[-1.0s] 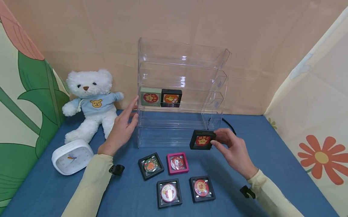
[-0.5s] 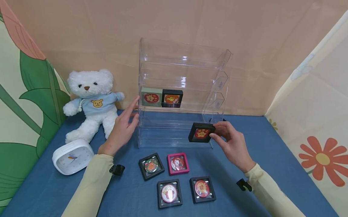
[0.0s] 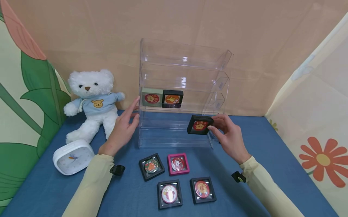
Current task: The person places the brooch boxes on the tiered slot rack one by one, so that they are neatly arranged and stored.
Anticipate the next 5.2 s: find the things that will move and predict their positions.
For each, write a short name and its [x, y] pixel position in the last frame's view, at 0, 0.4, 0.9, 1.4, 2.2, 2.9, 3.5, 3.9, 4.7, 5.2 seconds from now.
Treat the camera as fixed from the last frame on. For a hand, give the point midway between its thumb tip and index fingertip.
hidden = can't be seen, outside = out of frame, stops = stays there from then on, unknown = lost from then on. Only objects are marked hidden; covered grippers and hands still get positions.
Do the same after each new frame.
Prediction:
black brooch box with red and gold flower badge: [200, 125] [198, 117] [196, 110] [197, 103] [195, 97] [192, 97] [192, 100] stops
right hand: [208, 123] [206, 115] [205, 108] [204, 100] [203, 94] [198, 95] [197, 98] [198, 99] [207, 115] [209, 132]

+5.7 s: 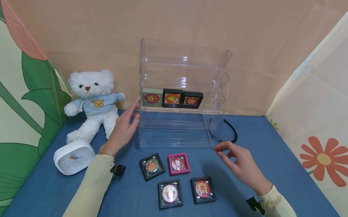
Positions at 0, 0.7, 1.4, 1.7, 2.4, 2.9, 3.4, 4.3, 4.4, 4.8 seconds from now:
right hand: [214, 151] [212, 171] [210, 182] [208, 183] [207, 186] [209, 187] [210, 189] stops

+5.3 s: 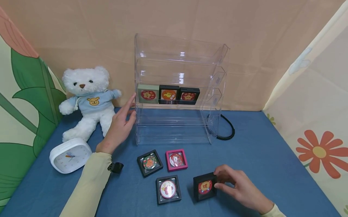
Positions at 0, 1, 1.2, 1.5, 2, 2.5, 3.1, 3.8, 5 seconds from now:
black brooch box with red and yellow round badge: [205, 187] [209, 176] [208, 176] [209, 174] [210, 168] [211, 162] [213, 153] [216, 140] [218, 116]
right hand: [212, 180] [216, 170] [216, 170] [216, 168] [218, 163] [220, 156] [222, 148] [224, 137] [228, 112]

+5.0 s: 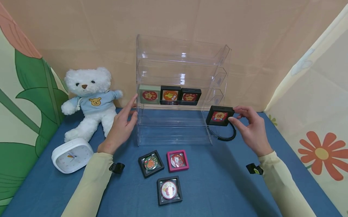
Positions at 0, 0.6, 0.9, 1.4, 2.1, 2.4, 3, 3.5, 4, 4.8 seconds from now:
black brooch box with red and yellow round badge: [220, 116] [220, 106] [220, 100] [217, 94] [214, 90] [214, 89] [212, 87] [211, 87] [211, 91] [209, 98]
right hand: [230, 113] [230, 103] [230, 97] [227, 91] [224, 87] [223, 85] [221, 82] [219, 81] [218, 87] [214, 93]

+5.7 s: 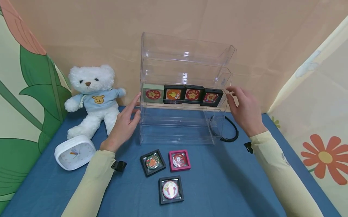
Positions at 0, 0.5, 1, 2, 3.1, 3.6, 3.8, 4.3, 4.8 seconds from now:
pink brooch box: [179, 160] [179, 160] [179, 160] [179, 160] [179, 160] [181, 161] [181, 163] [182, 163] [184, 155]
right hand: [224, 93] [220, 110] [210, 132] [192, 158] [184, 158] [185, 160] [185, 161] [183, 159] [188, 151]

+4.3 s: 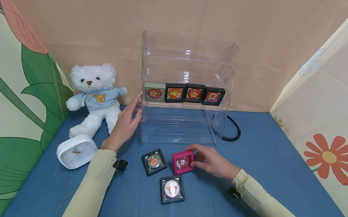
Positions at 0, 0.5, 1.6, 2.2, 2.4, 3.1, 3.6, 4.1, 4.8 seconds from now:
pink brooch box: [183, 162] [186, 155] [182, 133] [175, 123] [172, 120] [167, 111] [163, 110] [158, 111] [154, 113]
right hand: [185, 158] [189, 150] [186, 130] [179, 121] [177, 118] [171, 109] [167, 107] [161, 109] [157, 111]

